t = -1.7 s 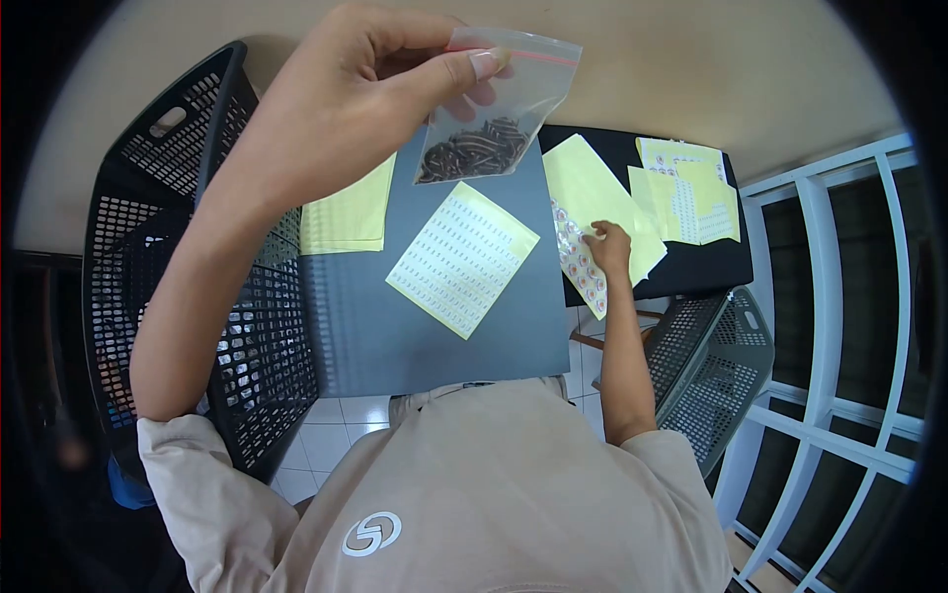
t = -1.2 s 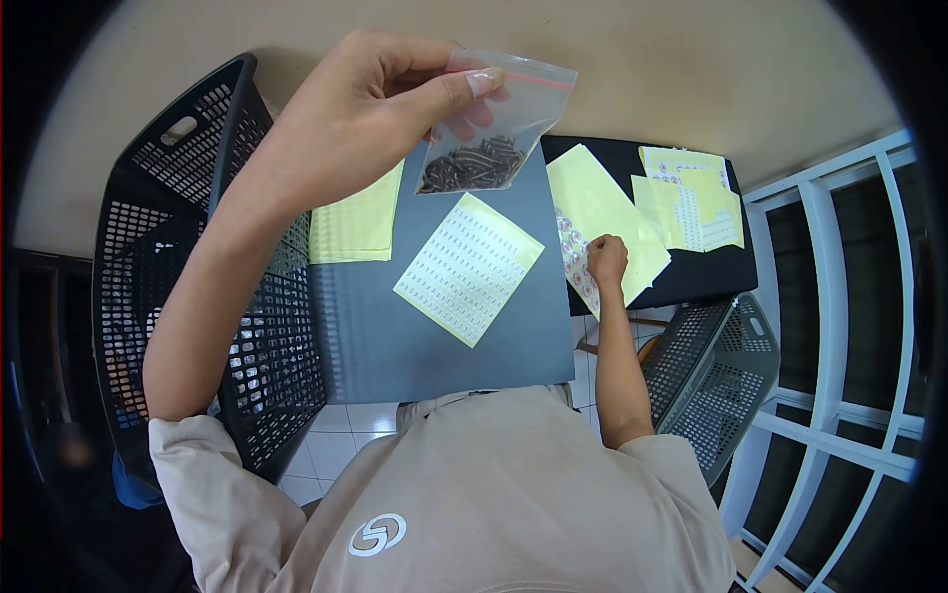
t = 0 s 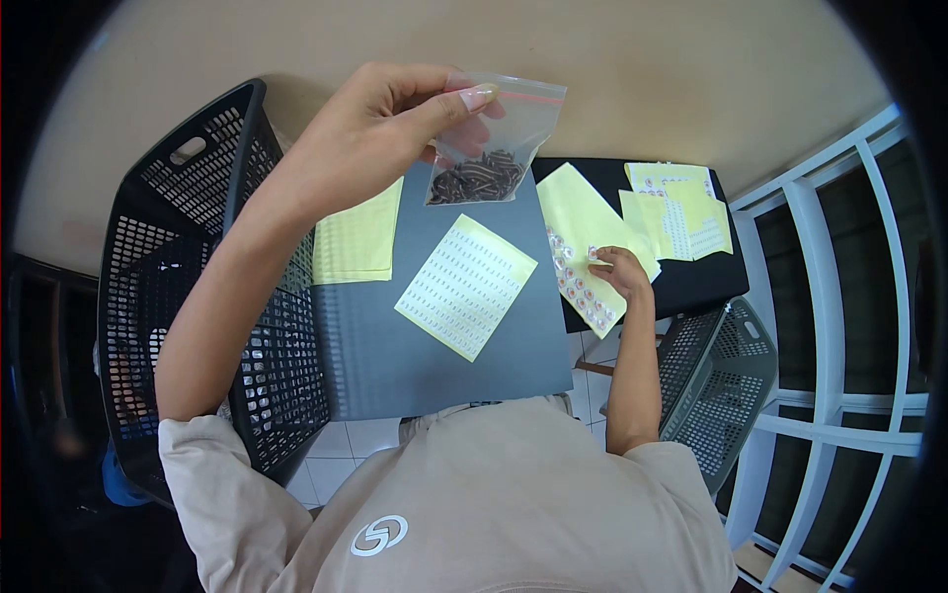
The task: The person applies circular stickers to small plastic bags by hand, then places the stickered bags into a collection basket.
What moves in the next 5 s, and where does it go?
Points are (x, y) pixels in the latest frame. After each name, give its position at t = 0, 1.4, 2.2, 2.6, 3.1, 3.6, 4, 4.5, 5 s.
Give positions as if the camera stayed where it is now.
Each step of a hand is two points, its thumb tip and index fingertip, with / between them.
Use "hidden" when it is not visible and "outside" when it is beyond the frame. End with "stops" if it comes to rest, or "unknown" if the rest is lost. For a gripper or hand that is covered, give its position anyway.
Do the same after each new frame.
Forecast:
small clear zip bag of dark pieces: (490, 139) (487, 96) (486, 89) (484, 88) (479, 84) (512, 141) (524, 150) (528, 120) (511, 142)
yellow sheet of round stickers: (592, 245) (693, 268) stops
round white sticker with orange logo: (594, 254) (496, 112) (501, 105) (503, 106) (494, 97) (521, 162) (523, 174) (524, 141) (511, 161)
left hand: (485, 95)/(492, 107) (445, 32)/(487, 61) (436, 36)/(475, 49) (445, 75)/(475, 53) (478, 98)/(480, 46) (509, 153)/(530, 89) (511, 158)/(530, 80) (521, 145)/(522, 125) (509, 158)/(519, 124)
right hand: (597, 251)/(594, 253) (583, 171)/(518, 128) (575, 167)/(518, 120) (571, 180)/(521, 119) (559, 182)/(533, 120) (542, 152)/(536, 138) (547, 149)/(534, 146) (552, 133)/(535, 124) (538, 164)/(526, 149)

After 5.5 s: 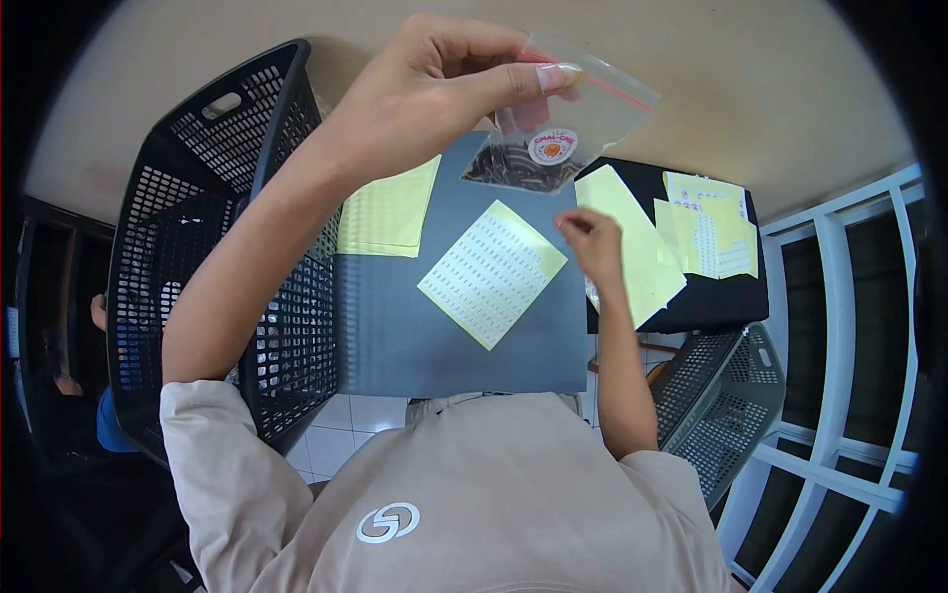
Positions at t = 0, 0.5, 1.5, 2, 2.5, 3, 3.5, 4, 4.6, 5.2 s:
small clear zip bag of dark pieces: (555, 119) (551, 123) (554, 126) (553, 123) (557, 92) (587, 108) (567, 84) (567, 86) (623, 186) (621, 371)
yellow sheet of small white labels: (492, 274) (519, 268) (528, 258) (527, 256) (506, 263) (509, 254) stops
round white sticker with orange logo: (552, 145) (547, 148) (546, 153) (551, 145) (569, 110) (593, 131) hidden hidden (614, 210) (572, 381)
small white rectangular label: hidden hidden hidden hidden (568, 267) (567, 219) (551, 68) hidden hidden hidden
left hand: (553, 87)/(561, 87) (551, 90)/(554, 96) (546, 92)/(555, 93) (544, 78)/(552, 92) (520, 30)/(553, 68) (533, 42)/(551, 65) (528, 33)/(553, 62) (554, 58)/(566, 77) (616, 126)/(599, 142) (661, 338)/(624, 320)
right hand: (560, 225)/(559, 217) (568, 264)/(582, 249) (578, 266)/(588, 261) (581, 265)/(587, 263) (560, 270)/(565, 270) (623, 157)/(626, 155) (566, 79)/(569, 82) (574, 70)/(613, 64) (665, 151)/(660, 133) (665, 326)/(654, 314)

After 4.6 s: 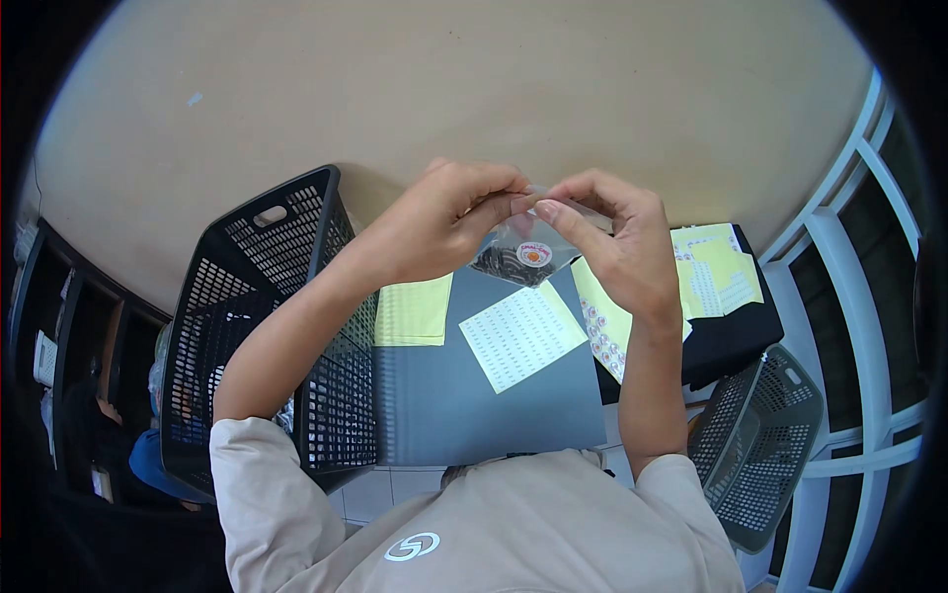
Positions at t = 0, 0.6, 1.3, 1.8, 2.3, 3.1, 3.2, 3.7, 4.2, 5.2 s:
small clear zip bag of dark pieces: (536, 237) (542, 339) (348, 573) (582, 586) (730, 485) hidden hidden hidden hidden hidden
yellow sheet of round stickers: (619, 314) (619, 314) (619, 314) (619, 314) (619, 314) (619, 314) (619, 314) (589, 384) (589, 343) (601, 314)
round white sticker with orange logo: (535, 254) (512, 350) hidden hidden hidden hidden hidden hidden hidden hidden
left hand: (519, 202)/(519, 215) (546, 302)/(529, 302) (288, 555)/(302, 546) outside/(559, 589) (627, 477)/(624, 466) (517, 507)/(517, 495) (491, 524)/(492, 511) outside (215, 408)/(216, 406) (230, 264)/(220, 263)
right hand: (553, 207)/(554, 197) (560, 303)/(557, 301) (540, 577)/(542, 572) (590, 592)/(586, 583) (743, 490)/(742, 486) (733, 450)/(731, 446) (739, 428)/(738, 425) (618, 387)/(620, 392) (589, 366)/(604, 367) (590, 371)/(596, 378)

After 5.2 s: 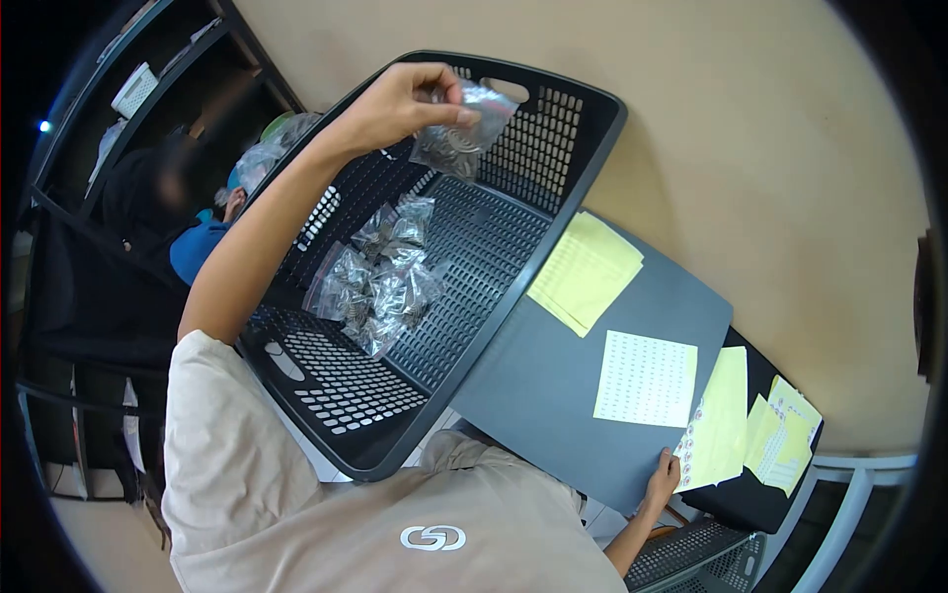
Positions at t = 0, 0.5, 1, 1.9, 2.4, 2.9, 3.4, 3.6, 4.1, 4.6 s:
small clear zip bag of dark swirled pieces: (461, 130) (750, 302) (731, 368) (720, 370) (730, 378) (735, 357) (727, 348) (723, 350) (720, 353) (718, 356)
yellow sheet of round stickers: (715, 423) (757, 446) (757, 446) (757, 446) (757, 446) (757, 446) (757, 446) (757, 446) (737, 432) (732, 428)
left hand: (469, 122)/(454, 112) (768, 296)/(774, 248) (764, 332)/(754, 336) (752, 345)/(745, 351) (728, 342)/(743, 350) (740, 328)/(737, 329) (739, 320)/(729, 324) (739, 323)/(726, 326) (738, 332)/(723, 332) (736, 336)/(721, 334)
right hand: (666, 452)/(662, 458) (769, 390)/(776, 368) (770, 366)/(763, 360) (762, 374)/(761, 370) (770, 383)/(770, 371) (763, 375)/(777, 346) (714, 381)/(720, 366) (727, 400)/(728, 399) (698, 416)/(702, 417) (705, 415)/(704, 417)

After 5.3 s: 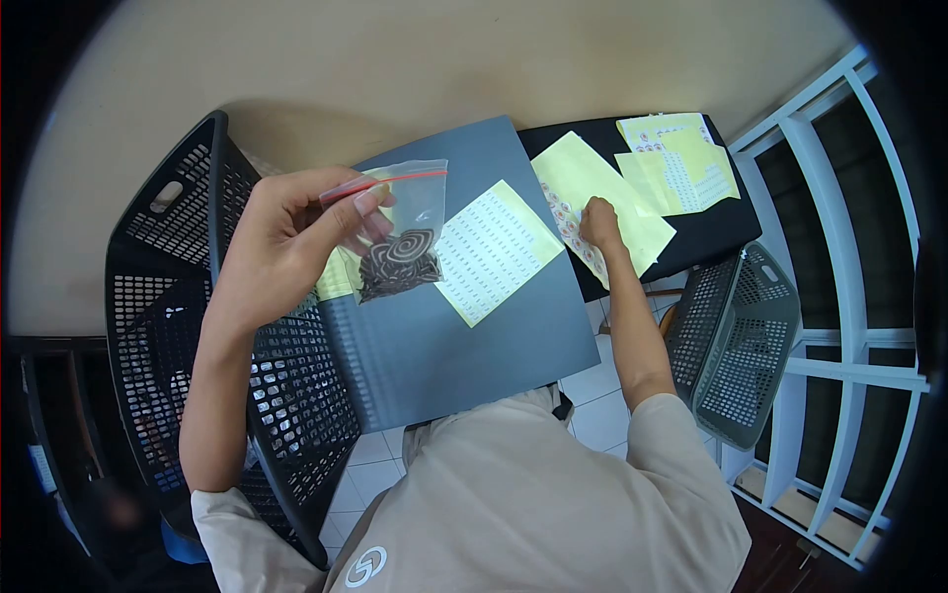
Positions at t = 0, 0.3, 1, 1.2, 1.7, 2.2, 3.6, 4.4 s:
small clear zip bag of dark swirled pieces: (396, 230) (395, 234) (394, 238) (397, 240) (377, 196) (368, 196) (344, 169) (358, 169)
round white sticker with orange logo: hidden (582, 215) (590, 213) (594, 210) (521, 200) (416, 197) (350, 185) (362, 181)
left hand: (377, 197)/(391, 201) (376, 199)/(390, 203) (374, 201)/(392, 206) (376, 203)/(390, 207) (346, 160)/(370, 164) (340, 155)/(367, 166) (308, 132)/(347, 131) (319, 137)/(352, 130)
right hand: (586, 212)/(588, 213) (589, 210)/(592, 211) (594, 205)/(591, 211) (598, 202)/(594, 209) (543, 183)/(542, 188) (440, 181)/(426, 158) (359, 176)/(360, 118) (361, 183)/(381, 162)

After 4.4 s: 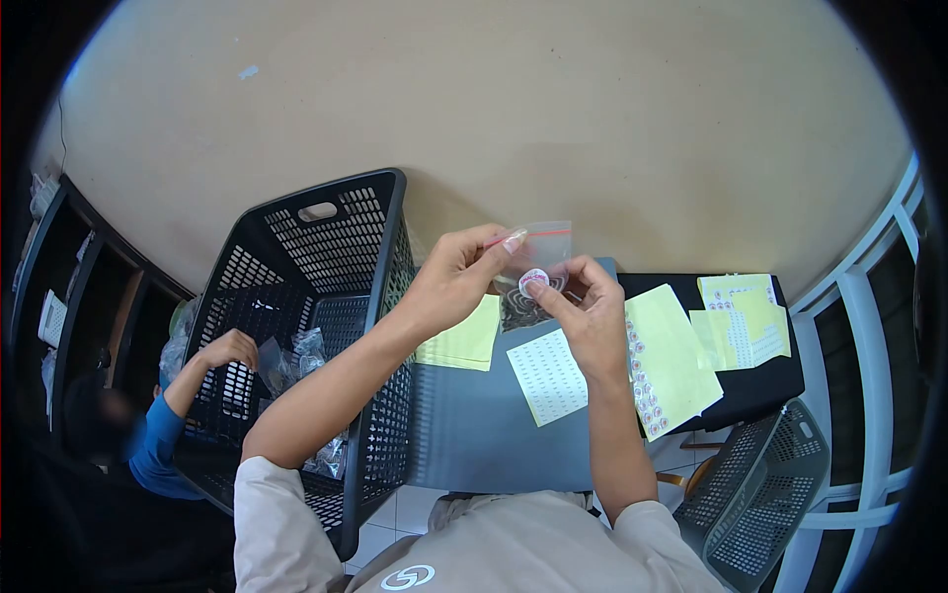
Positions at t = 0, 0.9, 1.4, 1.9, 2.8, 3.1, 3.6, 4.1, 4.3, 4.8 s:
small clear zip bag of dark swirled pieces: (533, 274) (546, 287) (568, 331) (490, 503) (583, 459) (594, 439) (599, 437) (602, 438) (602, 437) (564, 414)
yellow sheet of small white labels: (560, 375) (560, 375) (560, 375) (560, 375) (588, 387) (595, 378) (594, 374) (593, 373) (591, 374) (567, 365)
round white sticker with orange logo: (533, 283) (551, 292) (564, 344) (473, 518) (576, 469) (592, 443) (598, 439) (602, 441) (603, 440) (562, 419)
left hand: (522, 245)/(534, 247) (548, 281)/(557, 266) (566, 329)/(578, 303) (461, 485)/(473, 480) (573, 439)/(583, 443) (591, 413)/(599, 414) (597, 412)/(603, 410) (600, 413)/(604, 412) (599, 412)/(603, 410) (556, 387)/(562, 388)
right hand: (533, 284)/(546, 275) (542, 300)/(543, 273) (606, 326)/(604, 316) (609, 403)/(596, 405) (631, 392)/(638, 377) (633, 387)/(637, 377) (632, 374)/(636, 371) (633, 370)/(634, 369) (633, 369)/(635, 367) (635, 360)/(634, 359)

